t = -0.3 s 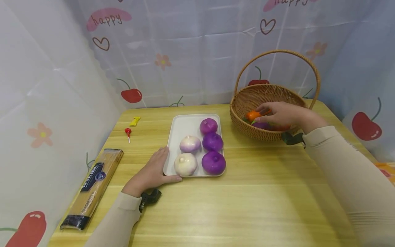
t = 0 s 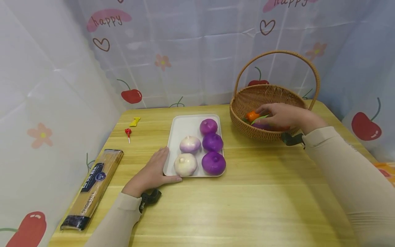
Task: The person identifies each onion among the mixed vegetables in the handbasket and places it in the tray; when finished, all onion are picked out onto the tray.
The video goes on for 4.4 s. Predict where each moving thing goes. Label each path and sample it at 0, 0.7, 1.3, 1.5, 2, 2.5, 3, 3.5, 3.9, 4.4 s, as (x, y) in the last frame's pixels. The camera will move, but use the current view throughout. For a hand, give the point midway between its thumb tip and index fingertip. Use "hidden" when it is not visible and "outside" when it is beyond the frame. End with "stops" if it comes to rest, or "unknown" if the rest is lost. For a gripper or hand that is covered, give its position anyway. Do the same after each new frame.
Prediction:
purple onion: (262, 126) (260, 125) (259, 124) (260, 124) (260, 123) (260, 122) (259, 120) (260, 118) (258, 111) (235, 102)
right hand: (256, 119) (255, 122) (255, 126) (255, 127) (254, 128) (255, 125) (256, 121) (257, 116) (253, 109) (232, 99)

